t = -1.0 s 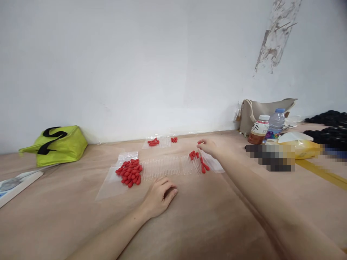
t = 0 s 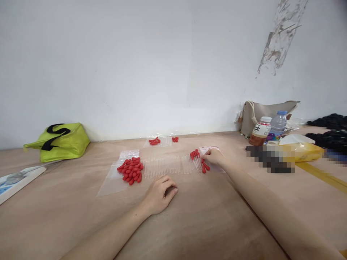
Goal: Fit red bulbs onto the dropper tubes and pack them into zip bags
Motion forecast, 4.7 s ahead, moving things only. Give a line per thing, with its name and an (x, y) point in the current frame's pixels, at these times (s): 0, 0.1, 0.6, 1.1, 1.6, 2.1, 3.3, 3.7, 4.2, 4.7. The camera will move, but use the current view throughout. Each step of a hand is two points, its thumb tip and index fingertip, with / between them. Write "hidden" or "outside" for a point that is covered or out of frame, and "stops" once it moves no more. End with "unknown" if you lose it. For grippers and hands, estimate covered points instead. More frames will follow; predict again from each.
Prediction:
red rubber bulb: (204, 170) (204, 170) (196, 177) (199, 173) (186, 173) (182, 179) (184, 186) (182, 187) (189, 158) (204, 149)
clear dropper tube: hidden hidden hidden (183, 166) (167, 180) (169, 181) (172, 187) (171, 188) (182, 171) (202, 160)
left hand: (176, 190)/(178, 191) (176, 190)/(178, 191) (183, 159)/(181, 161) (186, 156)/(184, 157) (165, 183)/(168, 182) (165, 184)/(171, 181) (170, 189)/(175, 188) (171, 190)/(176, 188) (169, 184)/(174, 175) (171, 187)/(175, 186)
right hand: (202, 156)/(206, 160) (203, 154)/(206, 158) (200, 179)/(199, 179) (201, 176)/(198, 171) (186, 176)/(182, 173) (182, 182)/(176, 180) (180, 189)/(179, 188) (179, 189)/(177, 188) (186, 161)/(185, 153) (202, 152)/(203, 150)

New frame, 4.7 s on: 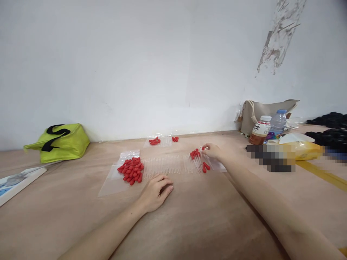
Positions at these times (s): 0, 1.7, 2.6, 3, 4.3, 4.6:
red rubber bulb: (204, 169) (206, 168) (183, 176) (183, 178) (186, 185) (185, 180)
clear dropper tube: hidden (188, 165) (170, 176) (172, 179) (175, 185) (176, 183)
left hand: (172, 186)/(175, 185) (188, 158)/(184, 158) (165, 180)/(169, 179) (164, 181)/(172, 178) (172, 187)/(178, 185) (172, 186)/(179, 183)
right hand: (202, 152)/(203, 150) (207, 160)/(211, 167) (184, 180)/(181, 178) (182, 182)/(180, 180) (181, 188)/(181, 188) (181, 185)/(180, 184)

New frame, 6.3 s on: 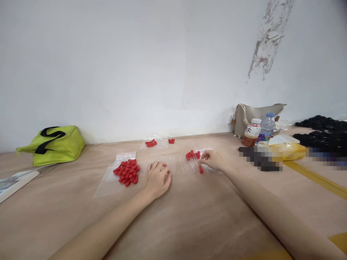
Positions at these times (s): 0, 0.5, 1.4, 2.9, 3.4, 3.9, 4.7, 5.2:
red rubber bulb: (201, 169) (201, 169) (175, 181) (177, 187) (176, 181) (202, 143) (200, 156) hidden
clear dropper tube: hidden (183, 166) (162, 180) (168, 188) (167, 184) (200, 154) (198, 164) hidden
left hand: (170, 173)/(171, 174) (182, 163)/(179, 161) (157, 182)/(162, 181) (165, 190)/(171, 189) (165, 187)/(172, 181) (166, 187)/(170, 183) (166, 187)/(169, 189) (166, 188)/(170, 188)
right hand: (200, 161)/(202, 160) (200, 172)/(200, 168) (175, 184)/(170, 181) (175, 190)/(175, 190) (172, 184)/(169, 181) (197, 145)/(198, 142) (200, 160)/(198, 160) (195, 160)/(196, 160)

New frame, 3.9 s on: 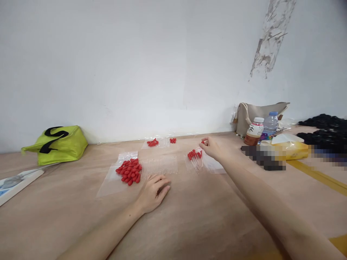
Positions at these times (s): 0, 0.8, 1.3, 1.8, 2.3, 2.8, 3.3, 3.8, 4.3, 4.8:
red rubber bulb: (204, 142) (202, 155) hidden hidden hidden hidden hidden hidden hidden hidden
clear dropper tube: (202, 153) (200, 163) hidden hidden hidden hidden hidden hidden hidden hidden
red rubber bulb: hidden hidden hidden hidden hidden (137, 172) (150, 173) (165, 179) (164, 181) (166, 188)
clear dropper tube: hidden hidden hidden hidden (187, 167) (185, 171) (184, 172) (177, 176) (174, 181) (176, 186)
left hand: (168, 186)/(172, 182) (168, 186)/(171, 188) (168, 186)/(172, 187) (168, 186)/(172, 188) (145, 173)/(144, 173) (139, 172)/(138, 171) (149, 173)/(150, 174) (165, 180)/(166, 176) (168, 184)/(170, 181) (171, 189)/(172, 192)
right hand: (199, 144)/(200, 141) (202, 159)/(199, 159) (197, 160)/(198, 160) (194, 154)/(199, 156) (191, 172)/(187, 169) (190, 174)/(184, 173) (190, 174)/(187, 176) (183, 179)/(181, 180) (180, 184)/(178, 186) (182, 185)/(179, 187)

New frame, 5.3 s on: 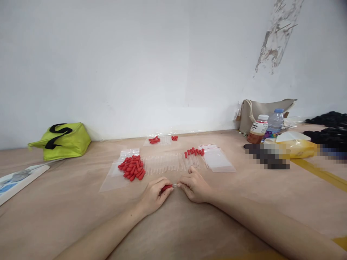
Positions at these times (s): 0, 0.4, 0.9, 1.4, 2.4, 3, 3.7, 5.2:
red rubber bulb: (168, 187) (171, 170) (203, 152) hidden hidden hidden hidden hidden
clear dropper tube: (177, 186) (182, 174) (202, 160) hidden hidden hidden hidden hidden
red rubber bulb: hidden hidden hidden hidden hidden (141, 174) (167, 185) (172, 186)
clear dropper tube: hidden hidden hidden hidden hidden (187, 165) (188, 166) (180, 183)
left hand: (172, 188)/(173, 189) (166, 182)/(168, 170) (167, 182)/(169, 182) (167, 182)/(169, 182) (166, 182)/(169, 182) (144, 175)/(139, 176) (167, 185)/(167, 184) (174, 186)/(177, 189)
right hand: (180, 183)/(180, 188) (185, 173)/(185, 176) (204, 154)/(202, 152) (200, 160)/(199, 162) (200, 151)/(204, 158) (194, 169)/(190, 169) (195, 168)/(191, 169) (186, 183)/(184, 185)

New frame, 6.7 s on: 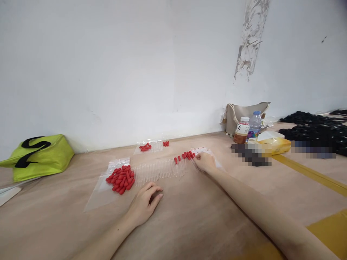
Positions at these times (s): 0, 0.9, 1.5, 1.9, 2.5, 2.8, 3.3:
red rubber bulb: hidden hidden hidden (128, 185) (154, 193) (158, 192) (160, 190)
clear dropper tube: hidden hidden (181, 166) (180, 175) (181, 177) (180, 178) (171, 187)
left hand: (161, 194)/(164, 193) (161, 194)/(164, 193) (151, 187)/(151, 187) (130, 184)/(127, 188) (150, 193)/(151, 196) (159, 193)/(162, 192) (162, 192)/(163, 190)
right hand: (195, 158)/(196, 161) (185, 161)/(186, 164) (183, 161)/(185, 164) (186, 176)/(186, 178) (188, 177)/(187, 179) (187, 179)/(182, 175) (180, 189)/(175, 189)

